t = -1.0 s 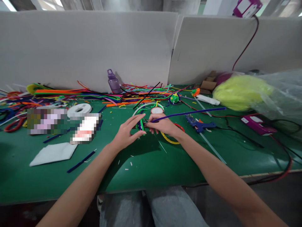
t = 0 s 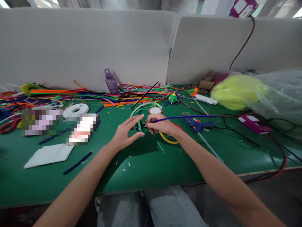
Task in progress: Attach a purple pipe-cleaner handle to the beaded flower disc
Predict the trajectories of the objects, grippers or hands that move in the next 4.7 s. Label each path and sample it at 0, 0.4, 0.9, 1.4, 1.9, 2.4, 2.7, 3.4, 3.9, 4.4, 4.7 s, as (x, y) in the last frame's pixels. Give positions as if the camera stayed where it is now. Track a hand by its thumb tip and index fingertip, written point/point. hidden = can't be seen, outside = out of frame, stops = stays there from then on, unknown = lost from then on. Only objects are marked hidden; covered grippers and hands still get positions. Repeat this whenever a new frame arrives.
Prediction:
green and purple beaded flower disc: (139, 127) (138, 126) (141, 130) (138, 125) (141, 128) (139, 125) (141, 127) (138, 125) (142, 109) (134, 116) (133, 114)
purple pipe cleaner: (183, 117) (186, 116) (157, 101) (171, 95) (163, 103) (174, 122) (162, 105) (160, 105) (175, 106) (163, 114) (164, 123)
left hand: (143, 133)/(144, 117) (139, 124)/(140, 114) (145, 136)/(148, 120) (135, 120)/(139, 113) (147, 136)/(146, 117) (139, 121)/(142, 116) (145, 134)/(146, 121) (138, 120)/(143, 115) (137, 118)/(144, 117) (137, 121)/(139, 120) (136, 120)/(141, 117)
right hand: (146, 126)/(149, 126) (148, 125)/(146, 122) (145, 126)/(151, 130) (144, 123)/(147, 127) (145, 123)/(150, 128) (143, 125)/(144, 128) (144, 125)/(150, 129) (143, 125)/(149, 127) (147, 113)/(148, 115) (138, 121)/(141, 122) (138, 122)/(141, 123)

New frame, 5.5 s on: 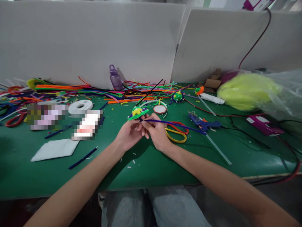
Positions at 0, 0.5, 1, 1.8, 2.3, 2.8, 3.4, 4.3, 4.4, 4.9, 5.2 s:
purple pipe cleaner: (175, 125) (183, 132) (160, 116) (180, 134) (159, 117) (168, 115) (155, 119) (172, 110) (175, 109) (166, 111) (156, 117)

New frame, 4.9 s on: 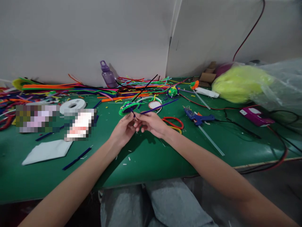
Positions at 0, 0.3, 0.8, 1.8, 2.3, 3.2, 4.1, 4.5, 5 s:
green and purple beaded flower disc: (129, 108) (129, 109) (132, 108) (133, 109) (133, 108) (136, 106) (132, 108) stops
purple pipe cleaner: (158, 107) (149, 113) (156, 104) (150, 109) (149, 113) (166, 112) (158, 111) (149, 113) (163, 108)
right hand: (135, 114)/(136, 122) (137, 118)/(136, 123) (139, 117)/(138, 121) (139, 119)/(137, 124) (137, 120)/(134, 124) (137, 115)/(136, 120) (139, 117)/(138, 120) (147, 110)/(145, 114) (151, 101)/(153, 112)

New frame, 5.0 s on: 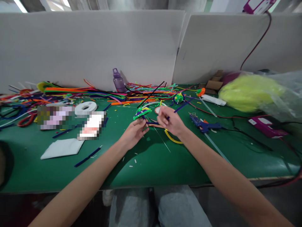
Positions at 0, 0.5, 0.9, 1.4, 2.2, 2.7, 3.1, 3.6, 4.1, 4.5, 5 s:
purple pipe cleaner: (171, 114) (155, 126) (157, 129) (157, 129) (156, 132) (155, 131) (155, 131) (154, 131) (153, 132) (159, 124) (160, 120)
right hand: (160, 107)/(161, 117) (147, 128)/(146, 126) (147, 125)/(146, 125) (147, 125)/(147, 123) (147, 126)/(146, 124) (145, 126)/(145, 125) (145, 126)/(145, 125) (145, 126)/(145, 125) (145, 126)/(146, 125) (146, 124)/(143, 124) (146, 123)/(145, 124)

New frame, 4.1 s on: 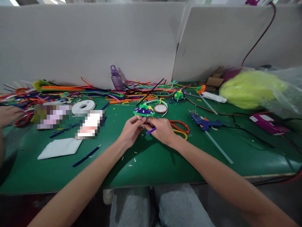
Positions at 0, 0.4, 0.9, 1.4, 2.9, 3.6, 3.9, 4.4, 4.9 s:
purple pipe cleaner: (152, 130) (159, 122) (160, 118) (159, 117) (161, 121) (160, 121) (160, 121) (160, 122) (161, 117)

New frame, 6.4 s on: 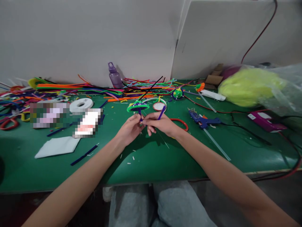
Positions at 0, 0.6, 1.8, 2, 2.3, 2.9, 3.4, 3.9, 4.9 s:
green and purple beaded flower disc: (138, 107) (138, 107) (141, 108) (141, 108) (140, 107) (139, 107) (133, 107) (136, 106) (124, 104)
purple pipe cleaner: (160, 116) (159, 116) (160, 117) (159, 116) (160, 116) (160, 116) (156, 117) (160, 111) (149, 115)
left hand: (142, 116)/(142, 118) (142, 115)/(144, 118) (143, 117)/(144, 119) (143, 117)/(146, 121) (143, 116)/(144, 117) (145, 117)/(145, 113) (141, 113)/(139, 112) (143, 116)/(142, 113) (132, 111)/(132, 111)
right hand: (143, 122)/(144, 125) (142, 122)/(145, 124) (143, 122)/(145, 126) (143, 124)/(145, 127) (145, 122)/(146, 126) (148, 119)/(146, 121) (155, 102)/(150, 107) (162, 96)/(155, 100) (174, 127)/(168, 123)

